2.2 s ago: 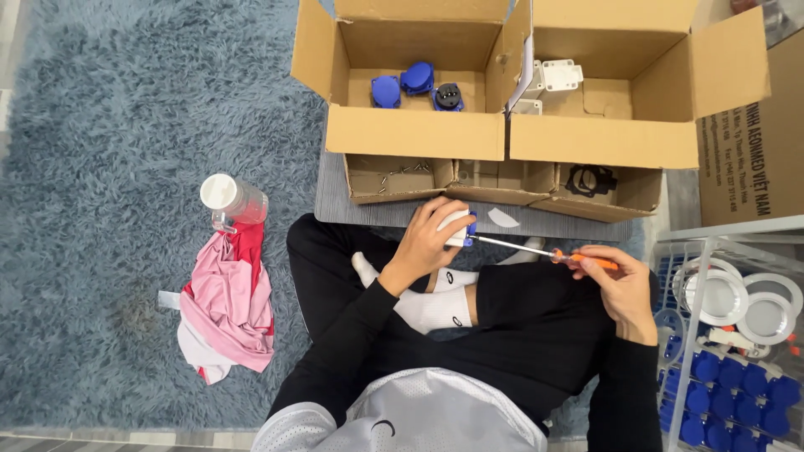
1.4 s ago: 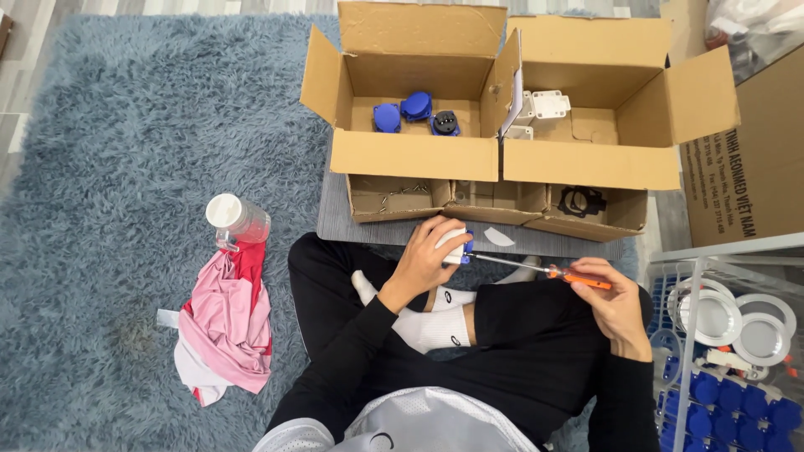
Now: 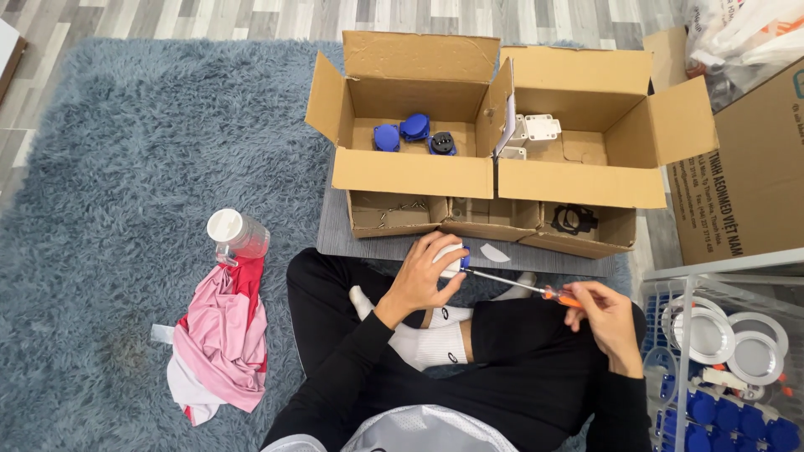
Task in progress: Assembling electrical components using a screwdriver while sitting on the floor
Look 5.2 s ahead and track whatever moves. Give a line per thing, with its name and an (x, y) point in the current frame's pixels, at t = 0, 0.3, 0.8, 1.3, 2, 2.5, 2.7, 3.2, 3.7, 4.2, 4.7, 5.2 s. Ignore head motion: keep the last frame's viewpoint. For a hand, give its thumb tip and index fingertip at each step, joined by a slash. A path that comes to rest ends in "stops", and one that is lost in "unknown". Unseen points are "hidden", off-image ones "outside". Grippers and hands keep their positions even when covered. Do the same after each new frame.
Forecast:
orange-handled screwdriver: (540, 291) (543, 286) (543, 287) (543, 288) (548, 289) (557, 293) (556, 286) (567, 292) (554, 291) (553, 292) (548, 291) (542, 291)
left hand: (464, 276)/(467, 253) (462, 272)/(466, 253) (461, 272)/(466, 253) (459, 272)/(466, 253) (460, 267)/(466, 261) (410, 215)/(408, 208) (441, 248)/(442, 237) (470, 275)/(458, 237) (467, 272)/(464, 259) (462, 265)/(460, 263) (462, 267)/(465, 261) (462, 273)/(470, 261)
right hand: (577, 285)/(566, 284) (569, 298)/(573, 284) (571, 292)/(572, 283) (576, 289)/(572, 283) (587, 299)/(585, 289) (596, 306)/(593, 294) (595, 305)/(591, 291) (616, 301)/(609, 297) (608, 297)/(601, 294) (606, 296)/(599, 294) (597, 291)/(591, 291) (577, 304)/(575, 292)

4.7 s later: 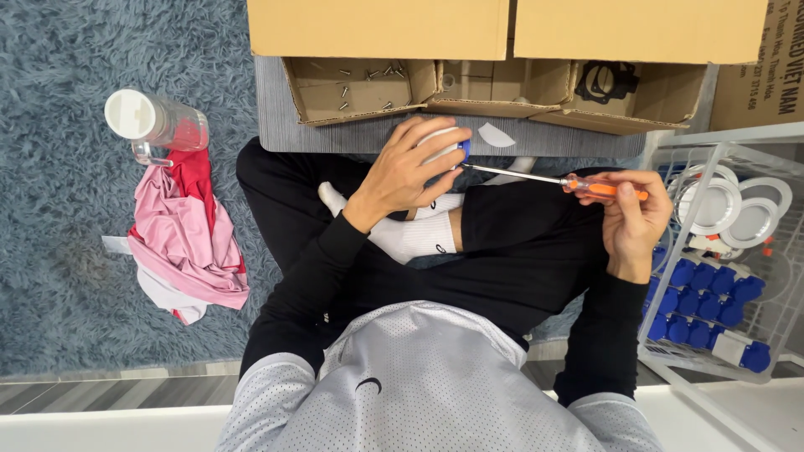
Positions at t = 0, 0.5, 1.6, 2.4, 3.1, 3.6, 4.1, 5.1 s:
right hand: (623, 182)/(613, 181) (594, 196)/(593, 181) (596, 174)/(583, 175) (580, 192)/(592, 176) (586, 194)/(586, 175) (581, 190)/(585, 174) (580, 194)/(592, 180) (594, 175)/(580, 171)

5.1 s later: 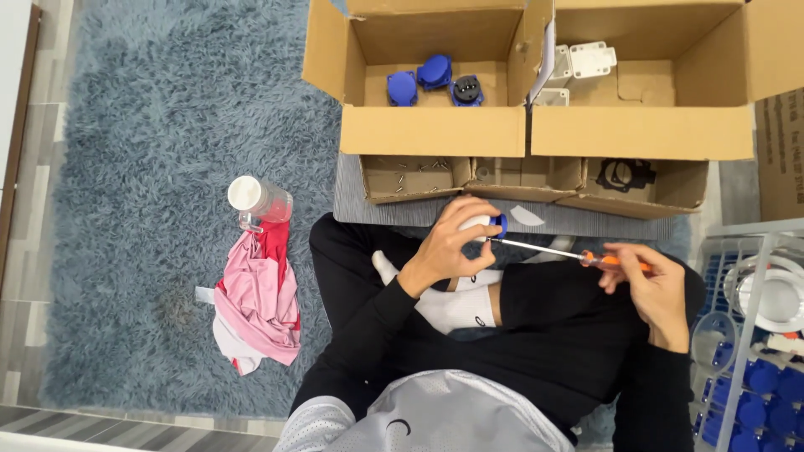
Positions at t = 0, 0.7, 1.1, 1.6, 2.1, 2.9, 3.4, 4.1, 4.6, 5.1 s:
orange-handled screwdriver: (575, 256) (579, 255) (587, 255) (594, 263) (602, 261) (611, 249) (598, 253) (591, 256) (582, 258) (576, 257)
blue socket with flip lid: (499, 226) (499, 227) (499, 227) (493, 226) (491, 232) (492, 228) (491, 223) (489, 215) stops
left hand: (487, 239)/(498, 233) (486, 239)/(497, 234) (494, 238)/(498, 232) (496, 242)/(496, 237) (425, 180)/(421, 185) (489, 243)/(482, 208) (481, 238)/(487, 223) (489, 237)/(491, 220) stops
right hand: (619, 253)/(606, 250) (619, 257)/(609, 249) (623, 270)/(624, 261) (634, 279)/(638, 270) (632, 283)/(639, 267) (669, 263)/(672, 262) (656, 262)/(655, 260) (656, 263)/(655, 256) (648, 264)/(647, 256) (630, 263)/(628, 253)

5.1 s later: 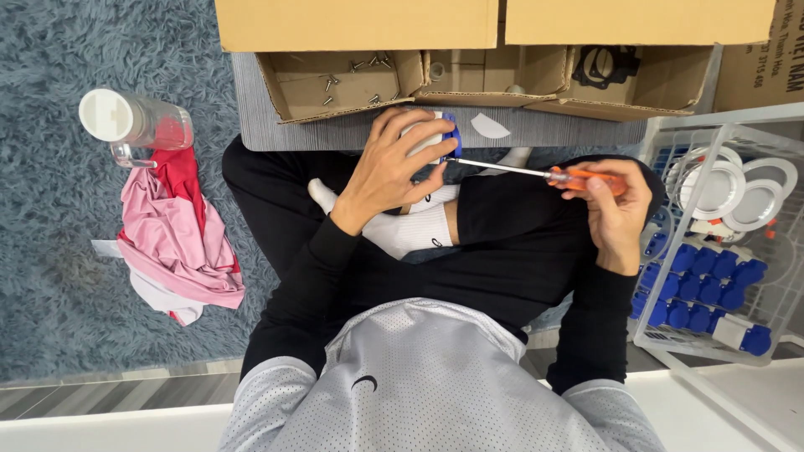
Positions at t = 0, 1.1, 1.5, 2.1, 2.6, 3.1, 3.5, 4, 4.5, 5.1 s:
orange-handled screwdriver: (543, 173) (539, 178) (550, 179) (559, 158) (540, 138) stops
blue socket with flip lid: (452, 136) (453, 135) (454, 136) (456, 150) (452, 135) (446, 130) (434, 144) (434, 145) (435, 149) (441, 220)
left hand: (446, 162)/(460, 143) (444, 160)/(455, 145) (455, 155)/(462, 140) (363, 96)/(349, 99) (454, 178)/(471, 146) (432, 161)/(458, 143) (442, 169)/(457, 128) (447, 173)/(451, 135) (464, 178)/(457, 138) (464, 262)/(452, 223)
right hand: (599, 178)/(598, 166) (586, 176)/(583, 166) (598, 185)/(597, 177) (605, 163)/(606, 159) (567, 148)/(578, 134) (565, 142)/(575, 130) (559, 146)/(578, 132) (506, 175)/(512, 164) (449, 163)/(456, 140) (461, 201)/(460, 190)

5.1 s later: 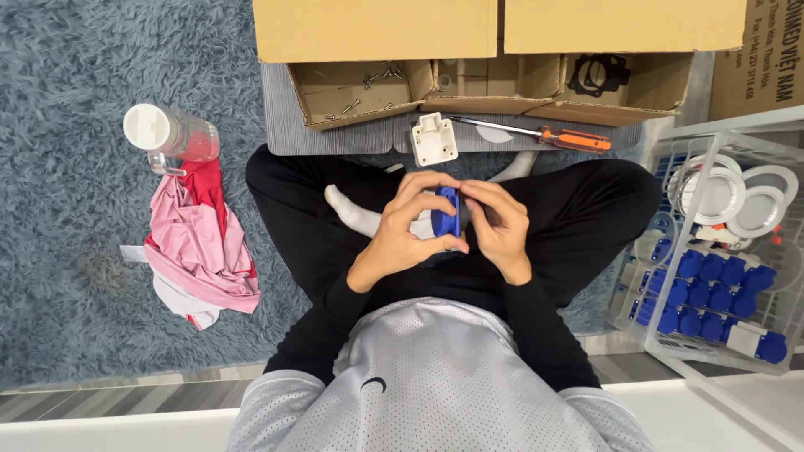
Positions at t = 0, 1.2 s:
blue socket with flip lid: (446, 212) (386, 217)
black rubber gasket: (460, 211) (603, 160)
left hand: (468, 249)/(456, 212) (389, 240)/(381, 211)
right hand: (465, 197)/(464, 186) (574, 135)/(577, 124)

